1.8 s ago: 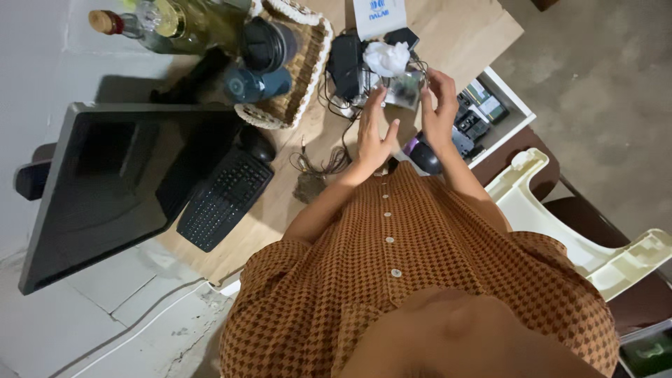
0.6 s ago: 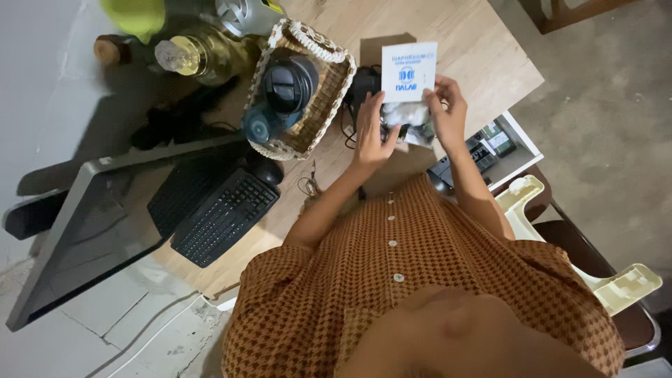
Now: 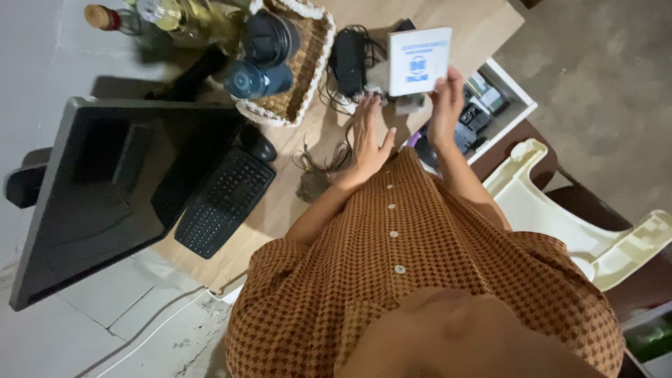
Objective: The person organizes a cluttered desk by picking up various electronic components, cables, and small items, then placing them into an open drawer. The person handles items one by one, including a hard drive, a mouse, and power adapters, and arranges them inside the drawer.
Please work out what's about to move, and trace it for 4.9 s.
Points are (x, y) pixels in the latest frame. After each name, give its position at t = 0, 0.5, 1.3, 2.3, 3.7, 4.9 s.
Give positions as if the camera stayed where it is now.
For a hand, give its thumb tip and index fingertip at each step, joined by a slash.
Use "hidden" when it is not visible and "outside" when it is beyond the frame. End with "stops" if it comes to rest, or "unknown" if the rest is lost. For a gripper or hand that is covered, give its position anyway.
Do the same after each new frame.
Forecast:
white box with blue print: (419, 61) (451, 132) (424, 137) (416, 143) hidden hidden
large black power brick with cable: (350, 61) (350, 61) (350, 61) (350, 61) (350, 61) (366, 74)
crumpled white plastic wrap: (379, 76) (379, 76) (379, 76) (379, 76) (379, 76) (397, 80)
left hand: (393, 128)/(374, 97) (406, 158)/(398, 130) (406, 160)/(396, 132) (406, 160)/(396, 132) (388, 142)/(377, 119) (371, 104)/(337, 80)
right hand: (445, 80)/(444, 68) (477, 130)/(483, 125) (429, 123)/(439, 118) (419, 139)/(428, 122) (419, 118)/(422, 102) (399, 94)/(411, 71)

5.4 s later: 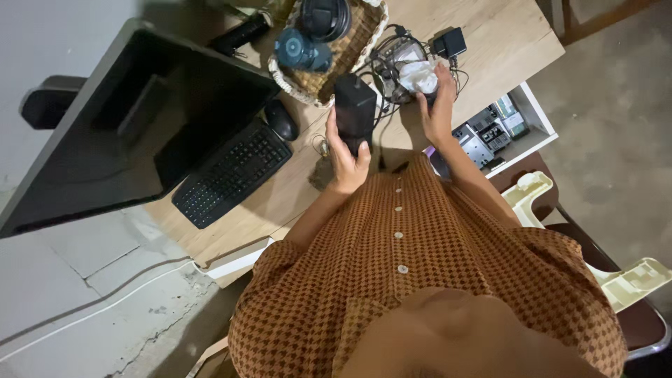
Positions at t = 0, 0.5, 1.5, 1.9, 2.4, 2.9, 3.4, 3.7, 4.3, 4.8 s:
large black power brick with cable: (355, 110) (327, 151) (420, 186) (475, 168) (419, 172) (432, 169) (420, 186) (418, 160) (425, 186) (420, 190)
crumpled white plastic wrap: (418, 77) (416, 98) stops
left hand: (365, 140)/(332, 111) (338, 191)/(302, 157) (395, 216)/(389, 174) (397, 185)/(400, 175) (406, 186)/(402, 166) (371, 171)/(358, 152) (406, 211)/(403, 181) (402, 189)/(390, 167) (403, 222)/(388, 178) (413, 241)/(410, 182)
right hand: (420, 94)/(438, 68) (399, 137)/(401, 112) (409, 235)/(428, 179) (443, 194)/(499, 158) (405, 207)/(444, 156) (445, 219)/(463, 172) (455, 194)/(451, 176) (471, 177)/(469, 158) (445, 231)/(478, 169) (438, 223)/(469, 161)

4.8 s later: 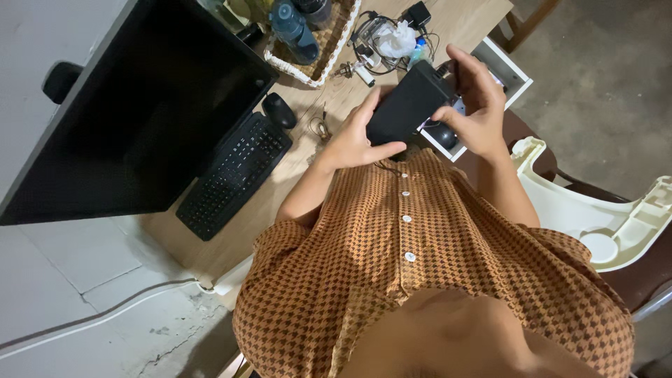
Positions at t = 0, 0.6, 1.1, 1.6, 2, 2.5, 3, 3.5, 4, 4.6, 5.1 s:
large black power brick with cable: (410, 105) (396, 107) (369, 91) (366, 77) (359, 103) (390, 127) (388, 126) (383, 115) (382, 116) (373, 109) (381, 107)
left hand: (408, 150)/(399, 87) (411, 136)/(397, 92) (370, 110)/(358, 74) (358, 111)/(354, 87) (349, 124)/(334, 91) (403, 137)/(392, 105) (393, 136)/(379, 109) (385, 121)/(355, 84) (376, 129)/(360, 101) (382, 122)/(362, 89) (383, 115)/(362, 81)
right hand: (430, 121)/(451, 53) (419, 101)/(427, 66) (410, 95)/(402, 83) (396, 120)/(403, 91) (446, 88)/(439, 83) (398, 115)/(397, 106) (397, 134)/(401, 100) (396, 138)/(399, 94) (413, 135)/(418, 87) (400, 124)/(408, 79) (400, 118)/(408, 86)

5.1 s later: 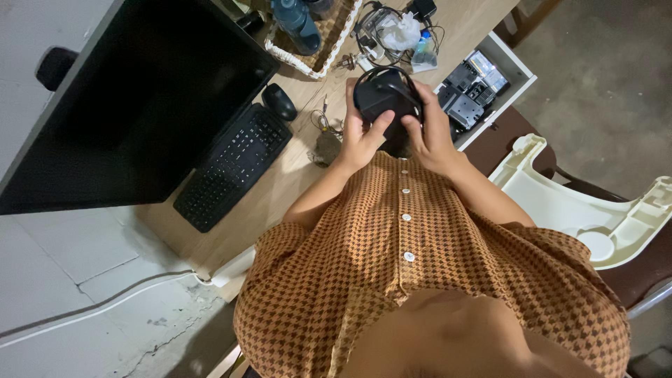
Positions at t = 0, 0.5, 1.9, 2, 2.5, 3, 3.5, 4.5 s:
large black power brick with cable: (385, 103) (442, 81) (474, 108) (478, 107) (491, 105) (484, 86) (477, 82) (477, 82)
left hand: (387, 111)/(367, 77) (391, 109)/(421, 116) (474, 103)/(471, 105) (480, 102)/(476, 104) (496, 97)/(487, 104) (486, 97)/(477, 92) (484, 99)/(463, 92) (466, 111)/(466, 88)
right hand: (405, 115)/(414, 82) (456, 101)/(474, 63) (497, 111)/(503, 96) (500, 114)/(505, 103) (516, 109)/(509, 110) (505, 77)/(498, 80) (507, 106)/(521, 92) (500, 99)/(507, 85)

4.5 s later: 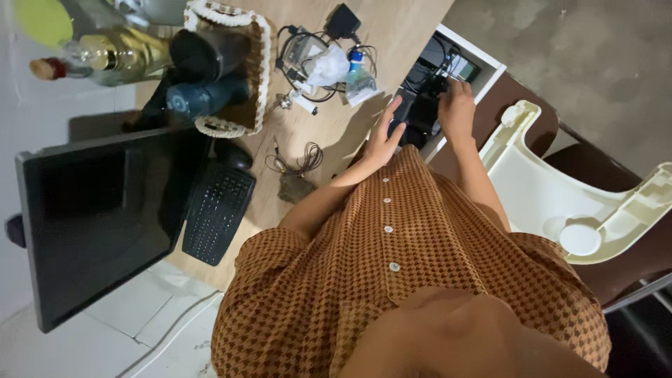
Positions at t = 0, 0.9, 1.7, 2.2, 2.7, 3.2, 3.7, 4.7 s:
crumpled white plastic wrap: (328, 65) (322, 68) (333, 102) (398, 122) (372, 122) (366, 130) (363, 134) (363, 134)
left hand: (403, 125)/(398, 99) (311, 83)/(303, 71) (316, 111)/(313, 104) (353, 134)/(345, 122) (354, 139)/(345, 127) (350, 136)/(342, 125) (347, 134)/(338, 122) (329, 121)/(319, 108)
right hand: (443, 95)/(447, 78) (358, 92)/(356, 68) (341, 108)/(342, 84) (418, 121)/(417, 109) (384, 108)/(381, 99) (375, 134)/(377, 123) (380, 120)/(383, 114) (358, 98)/(345, 72)

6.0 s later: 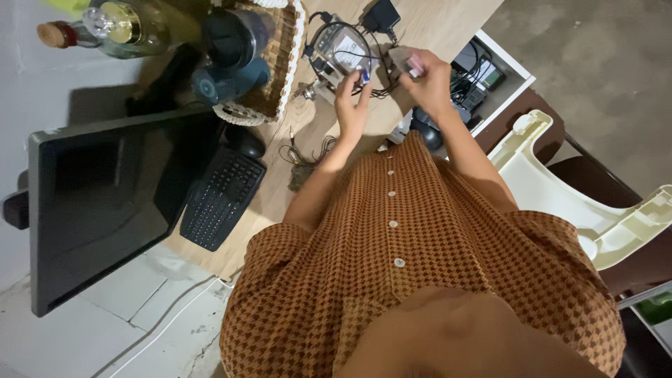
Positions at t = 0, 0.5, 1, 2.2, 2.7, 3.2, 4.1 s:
small clear plastic packet: (405, 63) (391, 60) (387, 50) (426, 89) (423, 89) hidden hidden
small blue tube: (363, 77) (353, 90) (352, 103) (378, 121) (378, 121) (380, 120) (397, 117)
left hand: (370, 83)/(359, 71) (361, 96)/(353, 84) (361, 106)/(354, 95) (385, 125)/(380, 116) (385, 124)/(379, 114) (386, 123)/(381, 113) (402, 123)/(391, 116)
right hand: (405, 74)/(408, 51) (385, 65)/(398, 54) (386, 62)/(396, 49) (417, 97)/(423, 89) (415, 98)/(425, 87) (422, 84)/(418, 72) (425, 117)/(420, 113)

